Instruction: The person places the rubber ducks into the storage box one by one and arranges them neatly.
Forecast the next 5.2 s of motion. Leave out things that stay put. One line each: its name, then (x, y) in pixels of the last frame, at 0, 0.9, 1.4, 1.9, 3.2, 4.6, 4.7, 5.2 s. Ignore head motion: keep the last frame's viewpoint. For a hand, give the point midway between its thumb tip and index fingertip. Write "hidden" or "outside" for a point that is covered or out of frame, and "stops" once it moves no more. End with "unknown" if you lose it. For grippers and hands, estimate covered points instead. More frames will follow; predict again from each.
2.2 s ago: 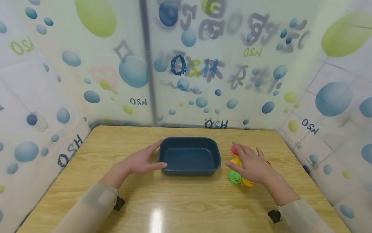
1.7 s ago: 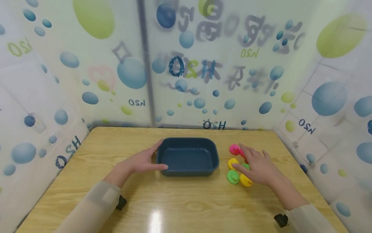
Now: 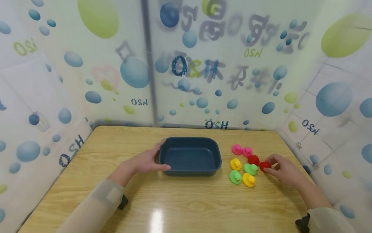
red rubber duck: (265, 166) (240, 152) (212, 150) (189, 153) (173, 152) stops
right hand: (262, 167) (238, 153) (210, 151) (187, 153) (171, 152) (170, 152) (170, 151) (176, 144)

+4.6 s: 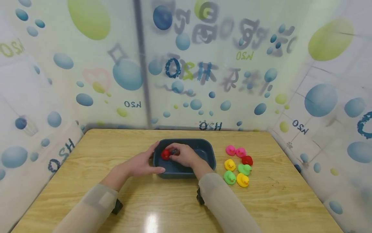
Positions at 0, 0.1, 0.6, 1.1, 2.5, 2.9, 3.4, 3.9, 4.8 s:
yellow rubber duck: (243, 181) (243, 181) (243, 181) (243, 181) (243, 181) (243, 181) (243, 180) (244, 170) (223, 158)
right hand: (165, 154) (164, 153) (170, 146) (194, 148) (243, 181) (241, 183) (242, 183) (241, 172) (221, 160)

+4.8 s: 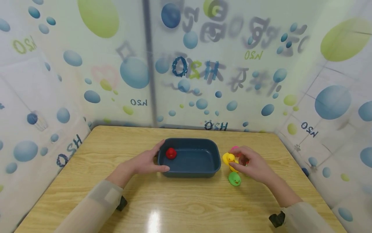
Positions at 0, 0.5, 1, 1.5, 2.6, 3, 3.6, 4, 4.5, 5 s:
yellow rubber duck: (229, 159) (213, 153) (199, 151) (192, 148) (182, 153) stops
right hand: (226, 160) (210, 155) (196, 152) (188, 149) (179, 154) (179, 154) (179, 154) (179, 154) (181, 152) (198, 151)

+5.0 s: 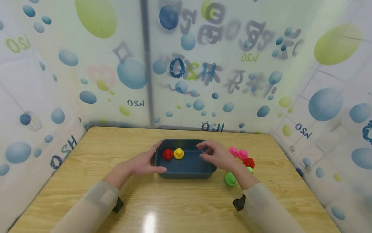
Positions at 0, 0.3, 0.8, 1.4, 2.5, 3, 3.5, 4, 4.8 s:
green rubber duck: (231, 179) (231, 179) (231, 179) (231, 179) (232, 182) (232, 180) (231, 180) (228, 169) (203, 154)
right hand: (196, 152) (210, 155) (228, 161) (235, 168) (230, 182) (230, 181) (229, 180) (226, 171) (200, 154)

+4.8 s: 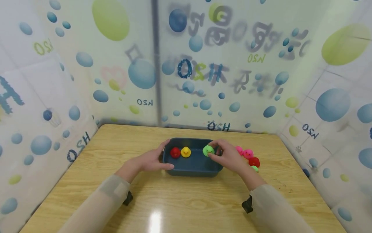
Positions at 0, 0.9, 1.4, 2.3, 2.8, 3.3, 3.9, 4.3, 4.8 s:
green rubber duck: (209, 151) (198, 150) (197, 153) stops
right hand: (206, 151) (195, 149) (194, 154) (194, 153) (194, 153) (195, 150) (212, 150) (230, 161) (251, 168)

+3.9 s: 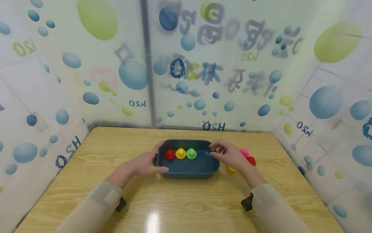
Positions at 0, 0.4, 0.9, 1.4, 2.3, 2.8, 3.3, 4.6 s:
green rubber duck: (248, 171) (248, 171) (248, 171) (248, 171) (245, 172) (246, 170) (236, 161) (205, 150)
right hand: (207, 151) (225, 162) (246, 168) (248, 171) (244, 174) (244, 172) (235, 163) (203, 151)

